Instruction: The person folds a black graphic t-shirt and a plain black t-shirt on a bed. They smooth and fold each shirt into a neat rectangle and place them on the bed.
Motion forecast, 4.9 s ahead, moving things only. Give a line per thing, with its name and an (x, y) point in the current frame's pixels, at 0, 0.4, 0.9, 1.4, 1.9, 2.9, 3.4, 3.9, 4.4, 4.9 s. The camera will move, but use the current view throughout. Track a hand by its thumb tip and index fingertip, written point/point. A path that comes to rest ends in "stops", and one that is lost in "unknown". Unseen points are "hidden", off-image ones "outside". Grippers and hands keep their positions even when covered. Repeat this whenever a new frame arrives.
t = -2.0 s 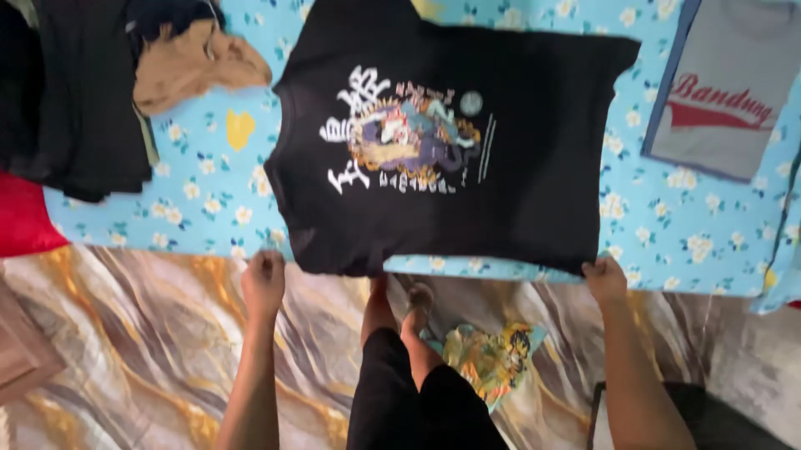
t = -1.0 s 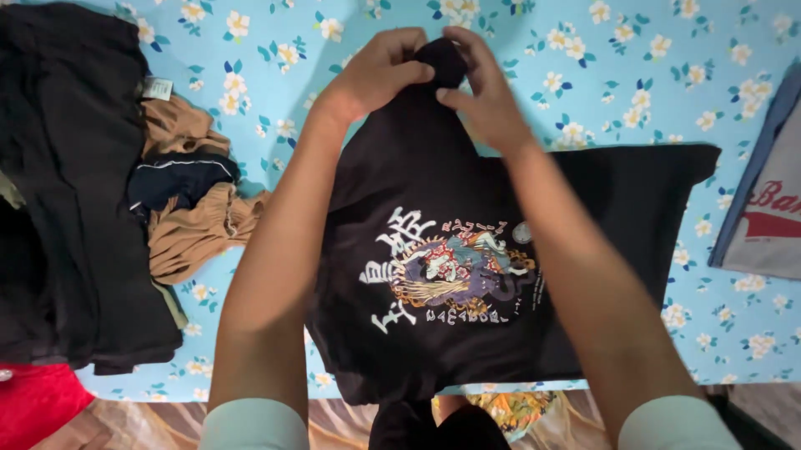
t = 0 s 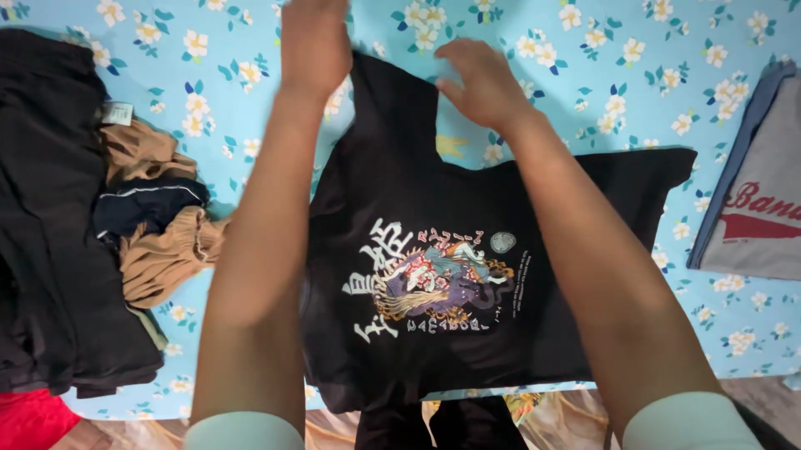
black graphic t-shirt: (465, 260) (462, 253) (466, 257) (478, 260) (482, 264) (479, 232) (485, 207) (467, 207) (463, 218) (451, 221)
right hand: (448, 83)/(449, 64) (630, 144)/(629, 125) (662, 143)/(671, 134) (680, 142)/(700, 126) (672, 177)/(692, 169) (669, 127)/(667, 123) (530, 152)/(543, 125) (604, 137)/(645, 109) (401, 314)/(402, 292) (334, 366)/(327, 359)

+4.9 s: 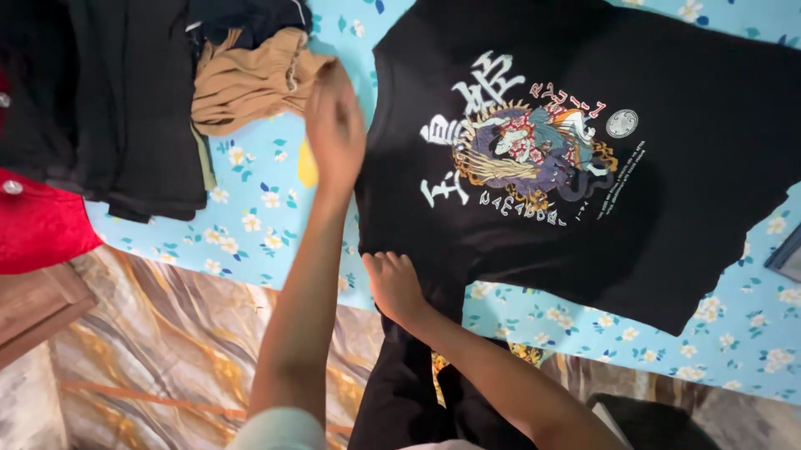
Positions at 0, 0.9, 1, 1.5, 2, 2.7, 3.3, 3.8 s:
black graphic t-shirt: (569, 156) (564, 156) (573, 162) (595, 175) (594, 181) (603, 175) stops
left hand: (350, 96)/(347, 96) (378, 221)/(363, 219) (399, 248)/(377, 239) (424, 309)/(407, 303) (405, 324)/(393, 311) (416, 317)/(407, 304) (515, 192)/(512, 149) (570, 121)/(583, 68)
right hand: (373, 273)/(369, 263) (470, 323)/(484, 305) (459, 323)/(477, 302) (661, 332)/(664, 335) (695, 340)/(704, 345) (700, 340)/(726, 342) (686, 249)/(739, 235) (636, 162)/(676, 128)

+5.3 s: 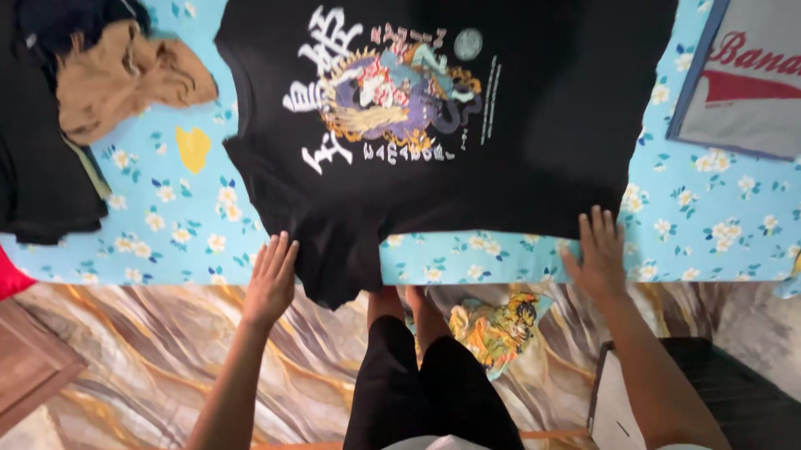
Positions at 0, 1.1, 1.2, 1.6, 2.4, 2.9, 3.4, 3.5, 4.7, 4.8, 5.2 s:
black graphic t-shirt: (438, 94) (445, 100) (446, 89) (450, 88) (438, 82) (447, 86) (442, 90) (442, 90) (434, 82) (436, 81) (434, 72)
left hand: (294, 266)/(295, 240) (270, 110)/(285, 107) (255, 67)/(264, 77) (245, 163)/(230, 155) (226, 177)/(228, 176) (237, 189)/(234, 184) (221, 189)/(213, 183) (235, 149)/(229, 142) (295, 30)/(282, 7) (296, 28)/(283, 6) (294, 27)/(278, 11)
right hand: (564, 247)/(582, 214) (643, 165)/(650, 168) (643, 147)/(654, 156) (626, 195)/(636, 192) (627, 182)/(624, 184) (630, 182)/(631, 195) (645, 171)/(643, 177) (594, 145)/(595, 145) (374, 90)/(384, 86) (366, 94)/(379, 85) (377, 73)/(388, 70)

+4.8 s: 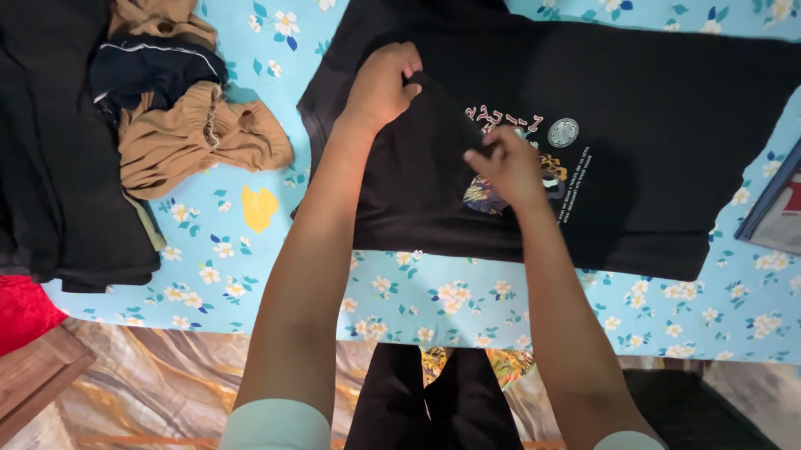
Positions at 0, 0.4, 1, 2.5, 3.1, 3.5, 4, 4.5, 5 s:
black graphic t-shirt: (532, 144) (531, 135) (517, 153) (539, 163) (548, 151) (544, 155) (516, 157) (507, 132) (490, 140)
left hand: (418, 87)/(414, 68) (416, 86)/(410, 74) (364, 215)/(355, 212) (511, 250)/(521, 225) (526, 216)/(520, 210) (522, 209)/(519, 194) (436, 221)/(415, 187) (366, 59)/(358, 45) outside
right hand: (473, 154)/(488, 148) (487, 137)/(503, 139) (467, 223)/(467, 221) (676, 265)/(681, 243) (732, 236)/(753, 220) (729, 227)/(766, 211) (645, 248)/(670, 218) (596, 117)/(603, 104) outside

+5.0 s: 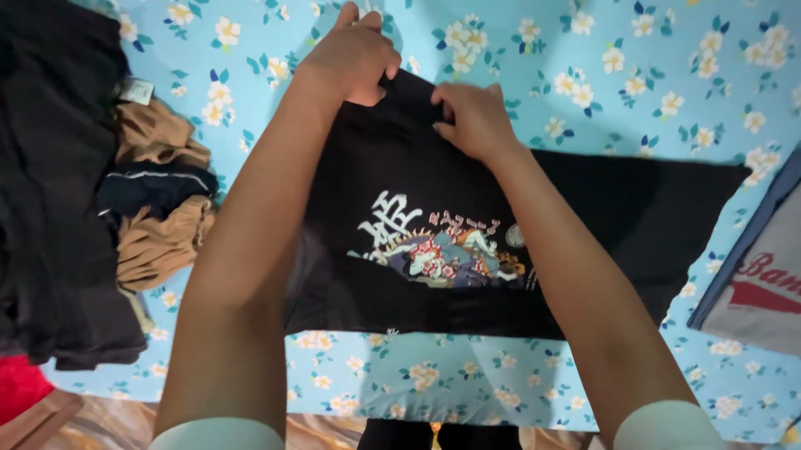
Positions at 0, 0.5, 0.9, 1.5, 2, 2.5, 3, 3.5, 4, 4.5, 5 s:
black graphic t-shirt: (482, 244) (495, 260) (487, 259) (485, 257) (483, 240) (465, 255) (458, 252) (450, 270) (456, 273) (462, 268) (449, 280)
left hand: (375, 90)/(384, 83) (420, 60)/(418, 55) (423, 98)/(418, 77) (426, 33)/(396, 9) (399, 45)/(388, 30) (326, 250)/(315, 229) (346, 324)/(354, 308) (354, 340)/(356, 312) (358, 335)/(363, 321) (355, 343)/(355, 332) (314, 259)/(299, 257)
right hand: (438, 124)/(439, 106) (453, 117)/(445, 105) (463, 93)/(464, 86) (482, 90)/(490, 53) (685, 189)/(689, 172) (671, 253)/(681, 252) (485, 316)/(480, 299) (438, 292)/(424, 286) (435, 314)/(426, 305) (448, 312)/(433, 304) (411, 263)/(418, 249)

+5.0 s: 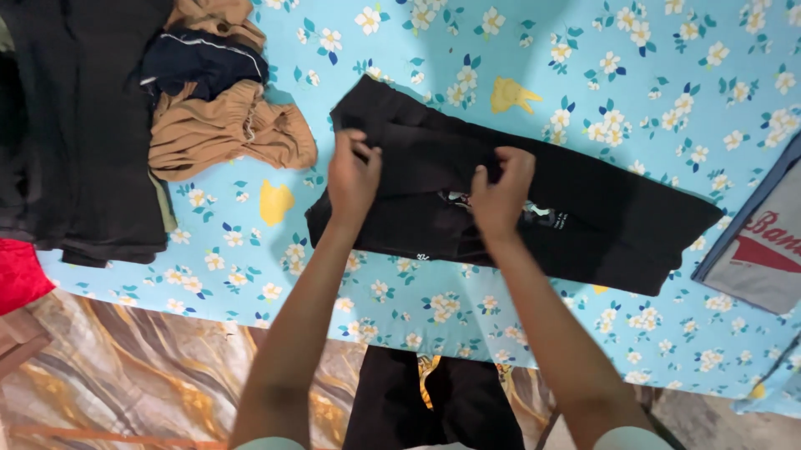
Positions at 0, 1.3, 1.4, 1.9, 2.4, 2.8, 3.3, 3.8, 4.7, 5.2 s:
black graphic t-shirt: (494, 200) (477, 204) (476, 196) (453, 199) (449, 199) (479, 214) (507, 219) (480, 213) (498, 214) (505, 211)
left hand: (376, 148)/(363, 141) (328, 124)/(322, 111) (340, 192)/(343, 191) (330, 221)/(316, 215) (346, 220)/(340, 209) (445, 225)/(446, 197) (477, 244)/(483, 229) (522, 234)/(518, 234) (353, 99)/(336, 70) (352, 86)/(329, 59)
right hand: (472, 170)/(484, 156) (380, 222)/(373, 207) (386, 220)/(377, 203) (374, 208)/(370, 199) (414, 223)/(411, 214) (627, 272)/(636, 262) (666, 275)/(673, 269) (683, 245)/(708, 243) (673, 226)/(698, 214) (700, 220)/(717, 217)

